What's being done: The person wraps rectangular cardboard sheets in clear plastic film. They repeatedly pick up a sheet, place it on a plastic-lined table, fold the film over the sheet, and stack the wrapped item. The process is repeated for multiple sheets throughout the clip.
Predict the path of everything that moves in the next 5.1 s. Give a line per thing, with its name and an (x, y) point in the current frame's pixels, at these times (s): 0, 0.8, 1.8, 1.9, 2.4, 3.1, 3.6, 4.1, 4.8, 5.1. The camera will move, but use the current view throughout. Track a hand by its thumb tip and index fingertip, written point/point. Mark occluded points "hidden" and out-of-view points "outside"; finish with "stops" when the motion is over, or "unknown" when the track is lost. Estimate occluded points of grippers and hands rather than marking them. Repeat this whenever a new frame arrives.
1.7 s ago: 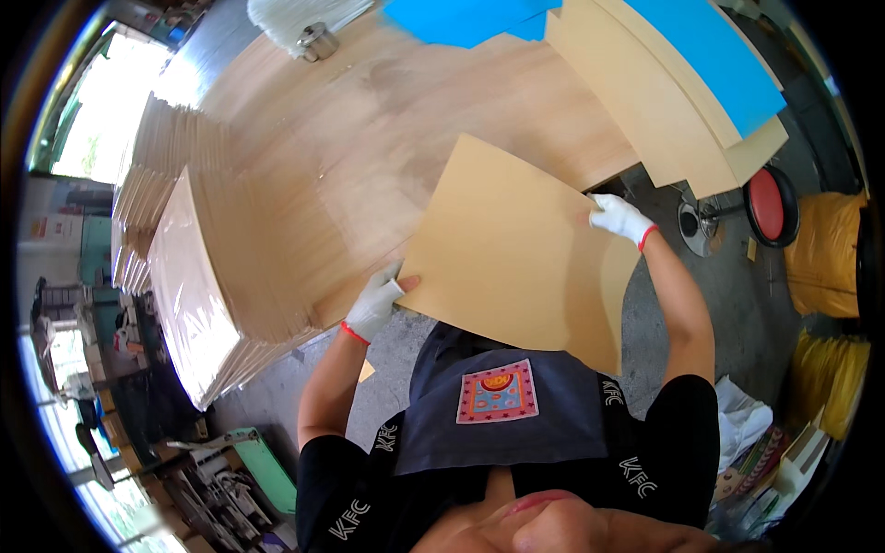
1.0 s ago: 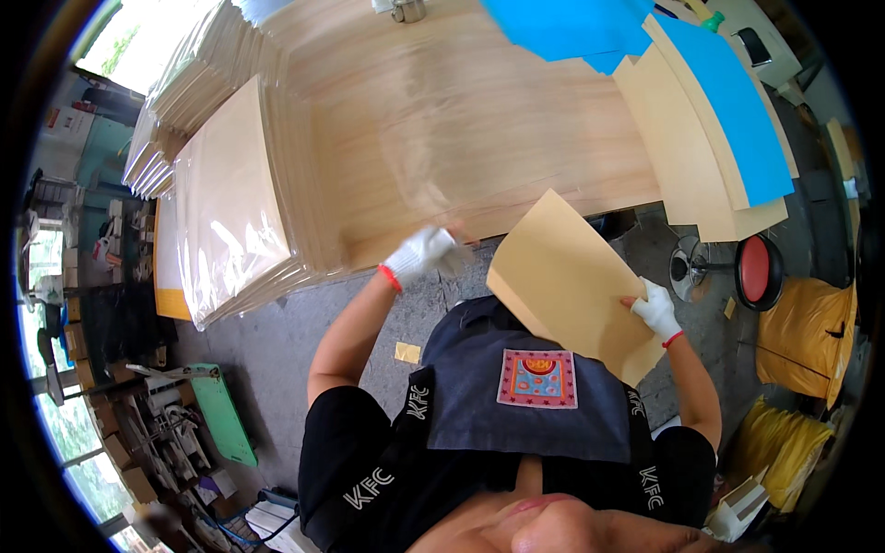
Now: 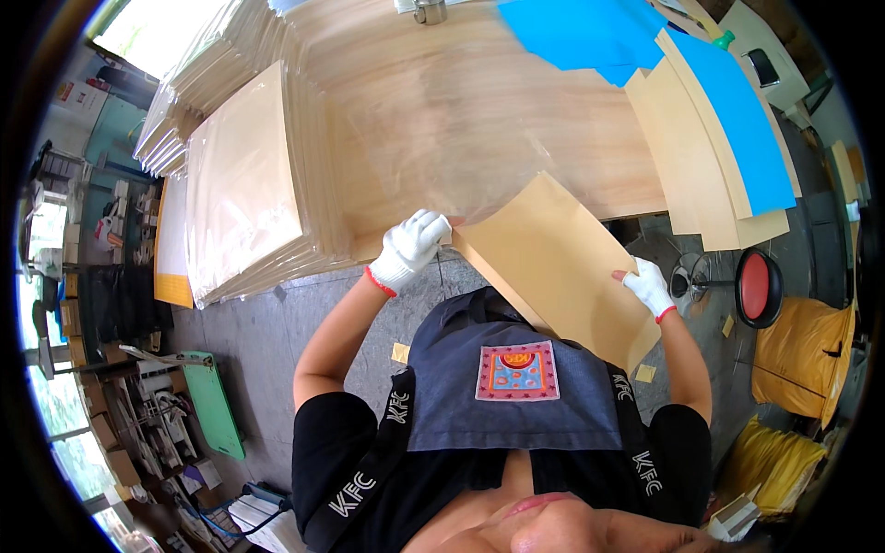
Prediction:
bundle of tan cardboard sheets: (556, 270) (542, 224) (492, 242) (499, 238) (494, 229) (492, 211) (491, 171) (478, 135) stops
clear plastic bag: (463, 159) (454, 125) (435, 120) (442, 119) (442, 144) (471, 172) (489, 174) (477, 145) stops
left hand: (432, 235)/(460, 225) (478, 225)/(472, 214) (418, 249)/(414, 236) (424, 248)/(417, 233) (414, 243)/(423, 237) (438, 297)/(444, 294) (450, 306)/(450, 312) (445, 259)/(448, 254) (432, 277)/(439, 279) (441, 278)/(449, 283)
right hand: (616, 275)/(618, 266) (593, 213)/(600, 214) (554, 225)/(557, 218) (556, 188)/(557, 178) (543, 165)/(540, 162) (589, 237)/(582, 237) (594, 262)/(589, 264) (583, 214)/(585, 220) (524, 216)/(503, 194) (475, 266)/(477, 263)

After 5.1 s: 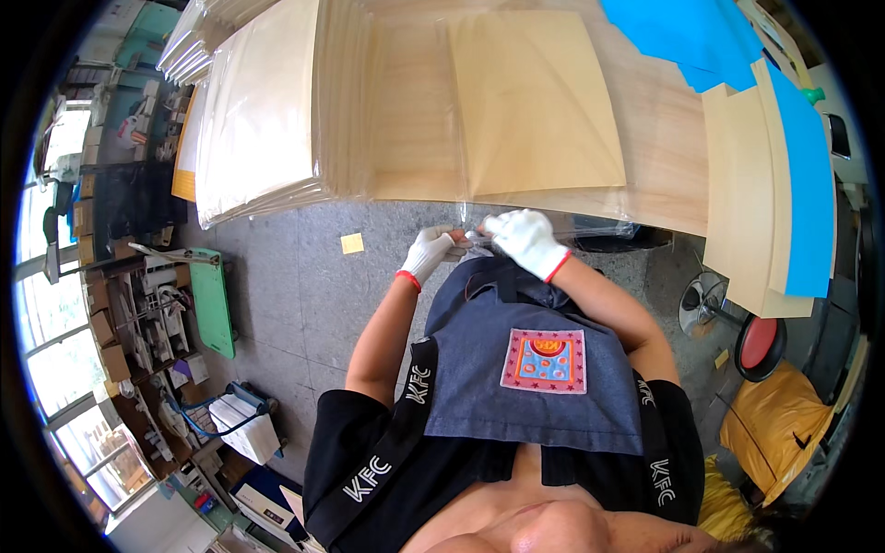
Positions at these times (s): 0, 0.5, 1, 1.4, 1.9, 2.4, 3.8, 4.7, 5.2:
bundle of tan cardboard sheets: (532, 100) (532, 100) (532, 100) (532, 100) (535, 125) (530, 135) (513, 110) (275, 101) (242, 98)
clear plastic bag: (532, 111) (533, 113) (525, 113) (526, 108) (529, 124) (526, 135) (509, 107) (275, 101) (242, 98)
left hand: (457, 231)/(465, 237) (451, 234)/(459, 234) (435, 210)/(440, 199) (463, 216)/(455, 212) (437, 221)/(439, 219) (438, 203)/(442, 203) (412, 122)/(412, 98) (219, 246)/(216, 241) (520, 168)/(524, 143)
right hand: (494, 231)/(497, 228) (533, 274)/(538, 266) (613, 321)/(616, 310) (604, 225)/(590, 205) (603, 235)/(606, 232) (608, 213)/(613, 217) (587, 194)/(582, 167) (389, 114)/(402, 108) (772, 147)/(789, 153)

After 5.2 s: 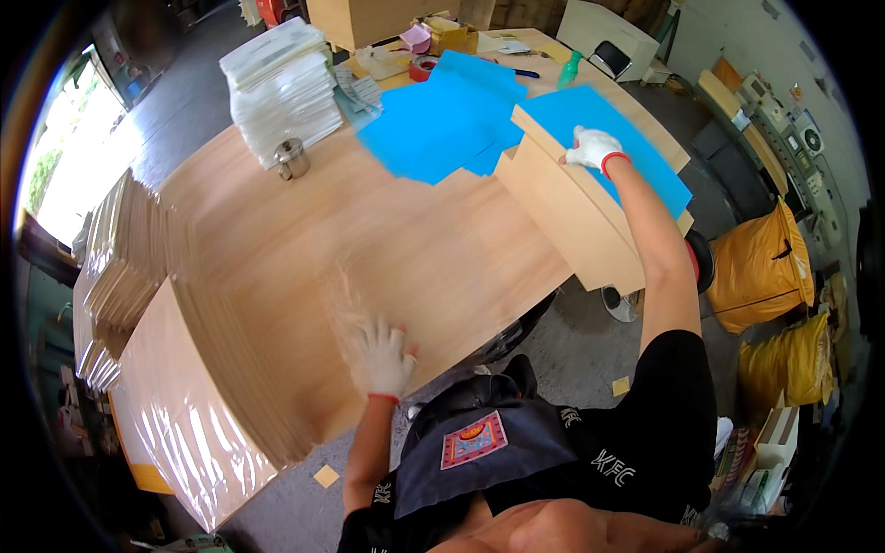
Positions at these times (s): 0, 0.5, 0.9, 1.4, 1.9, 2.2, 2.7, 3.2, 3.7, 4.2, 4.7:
bundle of tan cardboard sheets: hidden hidden (593, 155) (593, 155) (593, 155) (593, 155) (612, 174) (625, 169) (626, 168) (631, 170) (635, 172)
blue paper sheet: (602, 145) (610, 145) (572, 74) (452, 65) (448, 116) stops
left hand: (408, 350)/(397, 330) (389, 307)/(374, 291) (391, 309)/(374, 288) (394, 317)/(378, 293) (388, 311)/(374, 291) (381, 304)/(369, 286) (383, 298)/(372, 281) (382, 296)/(370, 284) unknown
right hand: (565, 159)/(579, 145) (570, 159)/(578, 158) (543, 54)/(542, 49) (470, 89)/(460, 87) (505, 82)/(496, 76) (617, 165)/(615, 154) (645, 243)/(654, 218) (655, 234)/(653, 213) (659, 230)/(656, 215) stops

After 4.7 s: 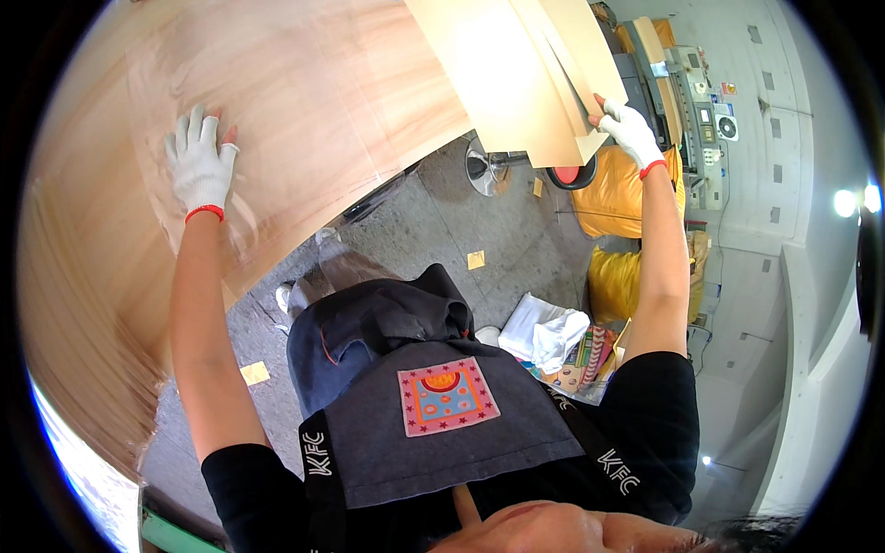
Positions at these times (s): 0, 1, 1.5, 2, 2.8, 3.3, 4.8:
bundle of tan cardboard sheets: (578, 55) (556, 18) (559, 21) (547, 71) (535, 78) (530, 71) (503, 113)
blue paper sheet: hidden hidden hidden hidden (509, 172) (474, 151) outside
left hand: (226, 135)/(212, 118) (357, 97)/(360, 57) (555, 130)/(559, 110) (539, 98)/(562, 111) (532, 117)/(541, 112) (503, 73)/(505, 65) outside
right hand: (600, 119)/(595, 105) (578, 119)/(582, 106) (597, 113)/(602, 100) (583, 215)/(599, 182) (625, 209)/(572, 188) (613, 162)/(601, 142) (598, 223)/(574, 203)

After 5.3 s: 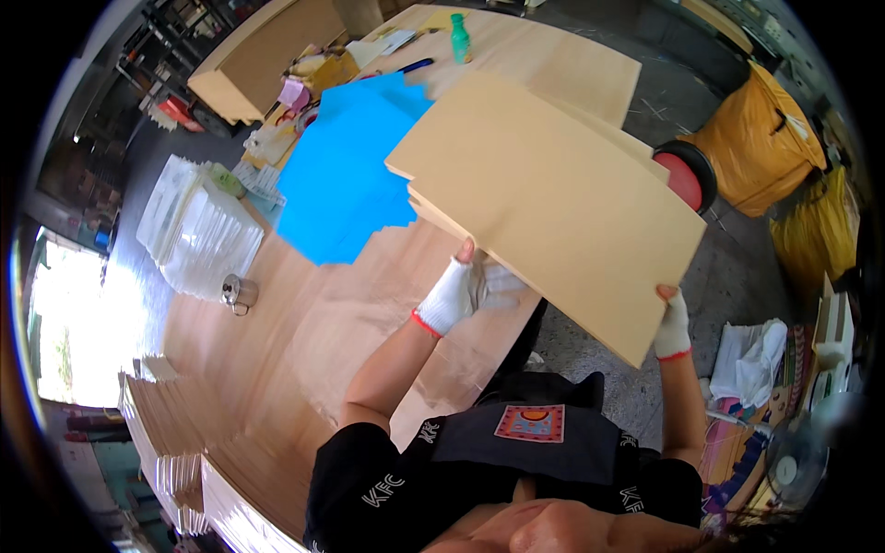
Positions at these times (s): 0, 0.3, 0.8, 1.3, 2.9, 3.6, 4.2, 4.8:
bundle of tan cardboard sheets: (553, 207) (556, 206) (594, 330) (590, 404) (507, 406) (457, 391) (447, 433) (445, 426)
clear plastic bag: (366, 353) (366, 353) (366, 353) (366, 353) (366, 411) (342, 381) (343, 398) (384, 406)
left hand: (469, 237)/(504, 243) (506, 236)/(509, 224) (553, 403)/(545, 379) (581, 468)/(568, 438) (403, 465)/(397, 462) (394, 438)/(391, 426) (384, 471)/(383, 461) (433, 491)/(435, 487)
right hand: (662, 287)/(647, 264) (653, 278)/(640, 253) (745, 284)/(703, 267) (637, 355)/(620, 334) (539, 378)/(529, 362) (470, 363)/(474, 345) (427, 357)/(420, 348) (501, 365)/(498, 366)

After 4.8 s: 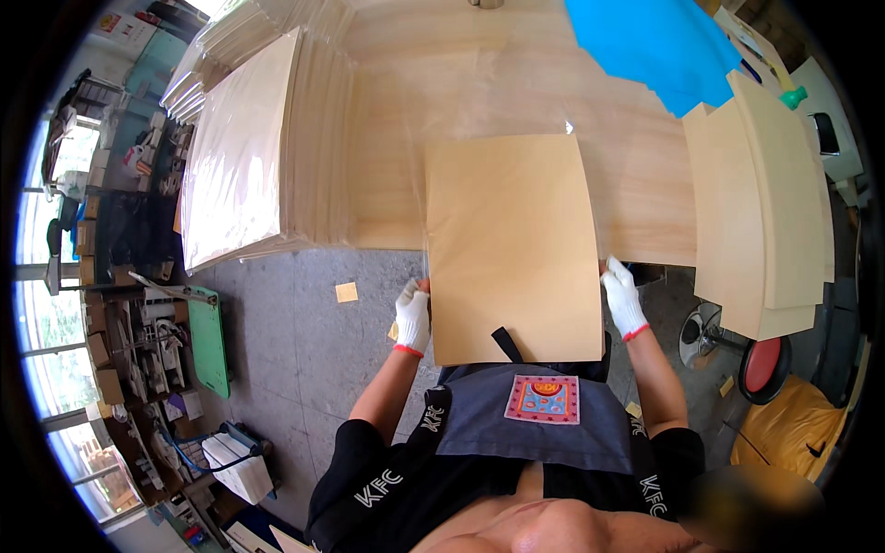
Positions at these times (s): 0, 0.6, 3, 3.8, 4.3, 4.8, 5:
bundle of tan cardboard sheets: (514, 249) (516, 215) (500, 158) (500, 158) (502, 173) stops
left hand: (425, 284)/(432, 283) (428, 285)/(432, 282) (409, 289)/(406, 276) (422, 284)/(430, 273) (414, 251)/(420, 245) (444, 260)/(423, 249) (441, 255)/(417, 243)
right hand: (604, 267)/(599, 266) (600, 275)/(592, 265) (646, 377)/(643, 377) (586, 269)/(587, 261) (586, 243)/(591, 245) (493, 283)/(499, 255) (564, 256)/(586, 234)

